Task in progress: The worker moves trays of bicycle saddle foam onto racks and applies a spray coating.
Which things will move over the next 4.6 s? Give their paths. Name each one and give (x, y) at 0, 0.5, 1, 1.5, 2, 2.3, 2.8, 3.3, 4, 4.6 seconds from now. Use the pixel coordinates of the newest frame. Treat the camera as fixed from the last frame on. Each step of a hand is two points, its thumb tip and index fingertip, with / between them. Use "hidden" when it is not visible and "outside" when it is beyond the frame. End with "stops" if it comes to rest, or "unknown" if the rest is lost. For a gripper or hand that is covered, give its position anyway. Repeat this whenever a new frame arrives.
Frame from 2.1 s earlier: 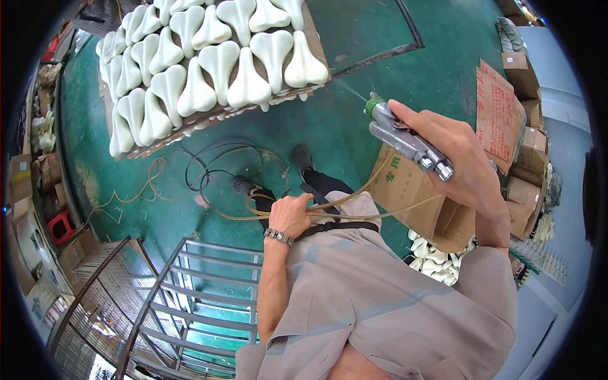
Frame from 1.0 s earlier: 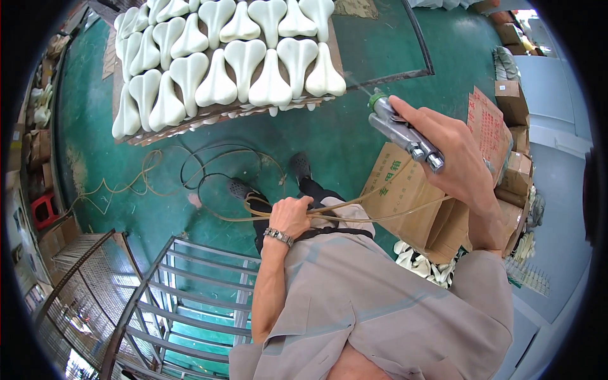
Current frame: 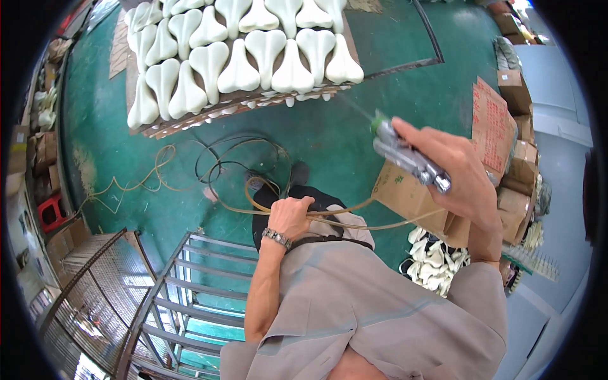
metal spray gun: (409, 155) (355, 143) (288, 154) (239, 140) (246, 214) (213, 175) (176, 187) (177, 177) (115, 198) (117, 231)
pair of yellowish hoses: (309, 217) (294, 222) (238, 227) (221, 231) (230, 234) (220, 234) (202, 227) (201, 229) (165, 232) (163, 241)
left hand: (307, 213)/(310, 201) (311, 216)/(305, 204) (269, 222)/(266, 211) (254, 226)/(252, 216) (263, 229)/(262, 219) (255, 228)/(256, 218) (233, 222)/(241, 212) (235, 223)/(239, 213) (205, 229)/(209, 225) (199, 236)/(201, 233)
right hand: (424, 168)/(397, 119) (386, 149)/(346, 106) (322, 168)/(268, 108) (277, 163)/(215, 111) (281, 222)/(220, 167) (243, 198)/(187, 141) (205, 184)/(153, 149) (208, 179)/(150, 139) (131, 206)/(101, 162) (132, 243)/(104, 198)

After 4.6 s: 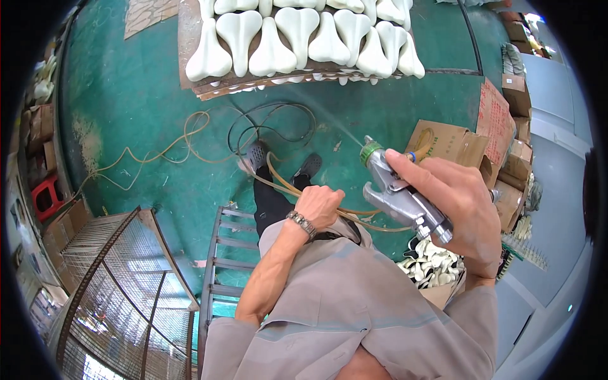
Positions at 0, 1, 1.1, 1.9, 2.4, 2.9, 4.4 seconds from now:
metal spray gun: (405, 195) (305, 114) (305, 126) (241, 116) (255, 165) (415, 155) (479, 193)
pair of yellowish hoses: (336, 211) (337, 203) (336, 203) (334, 196) (335, 197) (334, 194) (394, 180)
left hand: (328, 206)/(330, 203) (312, 198)/(313, 195) (311, 198)/(313, 195) (299, 195)/(304, 188) (306, 193)/(307, 190) (332, 185)/(333, 181) (473, 182)/(476, 173)
right hand: (413, 208)/(394, 150) (343, 127)/(280, 67) (344, 132)/(276, 75) (285, 127)/(207, 81) (284, 180)/(218, 119) (422, 165)/(399, 105) (486, 187)/(485, 188)

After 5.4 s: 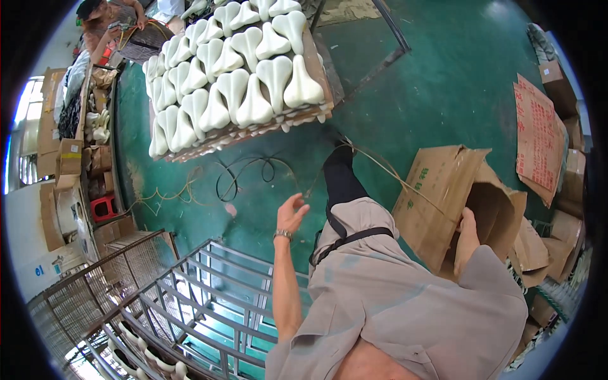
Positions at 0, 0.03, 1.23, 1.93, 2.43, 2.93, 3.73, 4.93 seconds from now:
pair of yellowish hoses: (372, 160) (372, 159) (303, 162) (303, 162) hidden hidden hidden hidden
wooden tray of white saddle foams: (226, 74) (226, 74) (226, 74) (226, 74) (226, 74) (226, 74) (226, 74) (211, 85)
left hand: (309, 207)/(303, 194) (306, 206)/(300, 193) (386, 1)/outside (343, 141)/(335, 142) (342, 143)/(339, 144) (344, 132)/(343, 133) (341, 124)/(336, 126) (332, 140)/(333, 146)
right hand: (460, 210)/(458, 210) (458, 208)/(456, 207) (361, 116)/(358, 117) (336, 67)/(334, 70) (339, 62)/(337, 65) (330, 64)/(330, 68) (316, 43)/(316, 46) (309, 0)/(298, 7)

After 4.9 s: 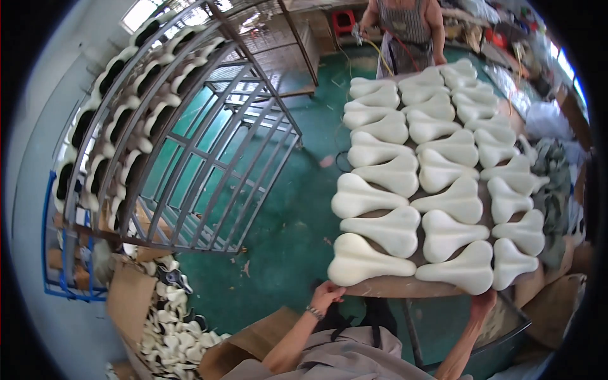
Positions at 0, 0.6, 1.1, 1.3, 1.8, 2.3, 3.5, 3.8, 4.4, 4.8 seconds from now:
wooden tray of white saddle foams: (437, 166) (333, 155) (249, 196) (254, 205) (229, 198) (208, 176) (199, 173) (175, 194) (164, 184) (164, 184)
left hand: (345, 288)/(340, 287) (205, 317)/(200, 314) (189, 335)/(188, 336) (199, 341)/(197, 342) (204, 338)/(203, 339) (171, 284)/(172, 284) (172, 271)/(175, 270) (164, 267)/(167, 266) (201, 284)/(200, 285) (217, 248)/(218, 249)
right hand: (493, 286)/(490, 274) (408, 328)/(418, 301) (334, 339)/(337, 307) (352, 339)/(353, 316) (312, 311)/(309, 288) (258, 225)/(259, 208) (204, 178)/(202, 185) (167, 208)/(164, 212) (171, 234)/(177, 242) (250, 306)/(254, 301)

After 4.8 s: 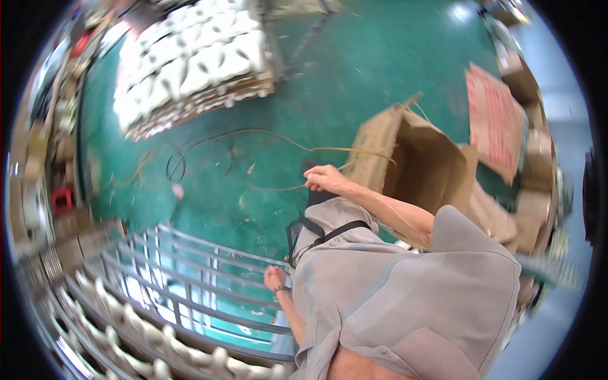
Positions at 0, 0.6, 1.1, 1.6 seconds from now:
metal spray gun: hidden hidden (378, 183) (402, 178)
pair of yellowish hoses: (304, 149) (313, 182) (285, 360) (315, 242)
left hand: (270, 266)/(272, 266) (391, 170)/(387, 165) (413, 223)/(423, 214) (216, 245)/(218, 217)
right hand: (305, 178)/(301, 180) (405, 178)/(400, 177) (377, 168)/(374, 180) (399, 174)/(402, 180)

